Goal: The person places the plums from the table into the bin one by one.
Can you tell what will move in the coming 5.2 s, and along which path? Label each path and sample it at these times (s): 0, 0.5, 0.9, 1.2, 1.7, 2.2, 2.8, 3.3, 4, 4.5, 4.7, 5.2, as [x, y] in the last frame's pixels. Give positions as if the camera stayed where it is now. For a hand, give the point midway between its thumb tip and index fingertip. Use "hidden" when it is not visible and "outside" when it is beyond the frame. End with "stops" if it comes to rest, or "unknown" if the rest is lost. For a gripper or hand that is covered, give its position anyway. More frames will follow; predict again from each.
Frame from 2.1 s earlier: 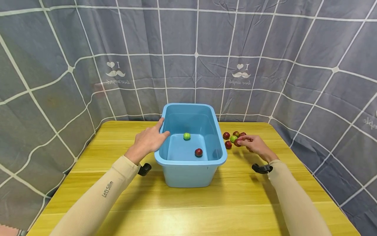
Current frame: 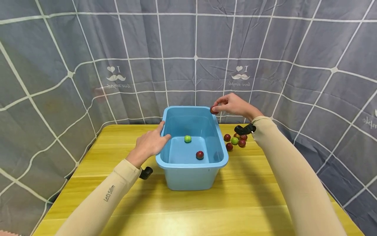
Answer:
dark red plum: [214, 110] [213, 107] [205, 107] [203, 107] [189, 115] [186, 124] [182, 144] stops
right hand: [211, 109] [206, 108] [200, 109] [196, 109] [187, 115] [185, 122] [188, 123] [196, 118] [219, 117] [232, 122] [236, 125] [242, 131]

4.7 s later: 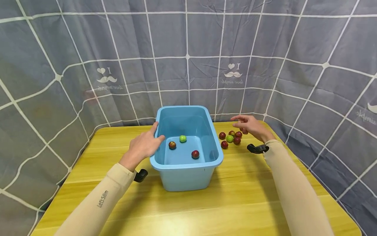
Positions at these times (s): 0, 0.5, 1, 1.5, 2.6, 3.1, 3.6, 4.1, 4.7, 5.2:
red-orange plum: [237, 141] [237, 141] [237, 141] [237, 141] [236, 140] [236, 141] [237, 140] [235, 132] [227, 119] [221, 112]
right hand: [230, 123] [235, 128] [236, 133] [237, 137] [236, 140] [237, 141] [237, 140] [234, 131] [228, 119] [220, 112]

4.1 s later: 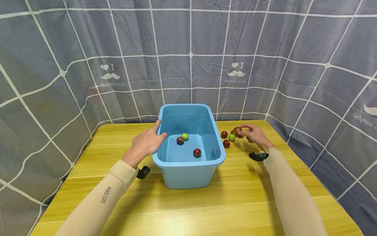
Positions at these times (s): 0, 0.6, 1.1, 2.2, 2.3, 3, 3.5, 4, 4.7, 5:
red-orange plum: [237, 131] [230, 118] [224, 111] [196, 110] [195, 112] [188, 122] [190, 151] stops
right hand: [237, 130] [231, 119] [223, 111] [195, 110] [193, 111] [186, 123] [189, 119] [206, 110] [229, 111] [235, 114]

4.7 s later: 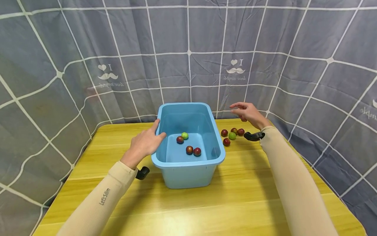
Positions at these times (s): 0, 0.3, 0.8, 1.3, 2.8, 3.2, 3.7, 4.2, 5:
red plum: [241, 132] [241, 132] [241, 132] [241, 132] [241, 133] [242, 133] [243, 131] [245, 127] [241, 119]
right hand: [229, 110] [234, 113] [239, 120] [240, 126] [239, 131] [240, 131] [242, 131] [243, 126] [240, 117]

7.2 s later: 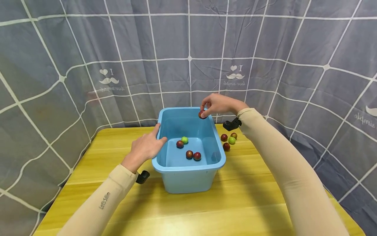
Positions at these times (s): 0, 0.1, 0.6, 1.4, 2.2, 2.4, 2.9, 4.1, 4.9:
red plum: [202, 115] [201, 115] [197, 118] [192, 145] stops
right hand: [199, 115] [199, 115] [194, 119] [195, 114] [221, 108] [227, 111] [234, 120] [233, 133] [232, 135]

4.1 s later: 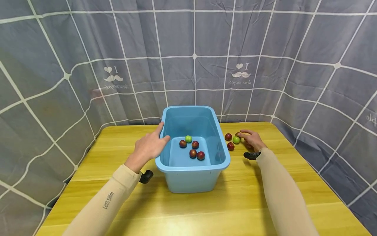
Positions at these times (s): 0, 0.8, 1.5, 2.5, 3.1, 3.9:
yellow-green and red plum: [238, 135] [238, 135] [240, 130] [234, 113] [223, 108] [203, 115]
right hand: [238, 133] [237, 135] [240, 129] [234, 111] [221, 107] [199, 114]

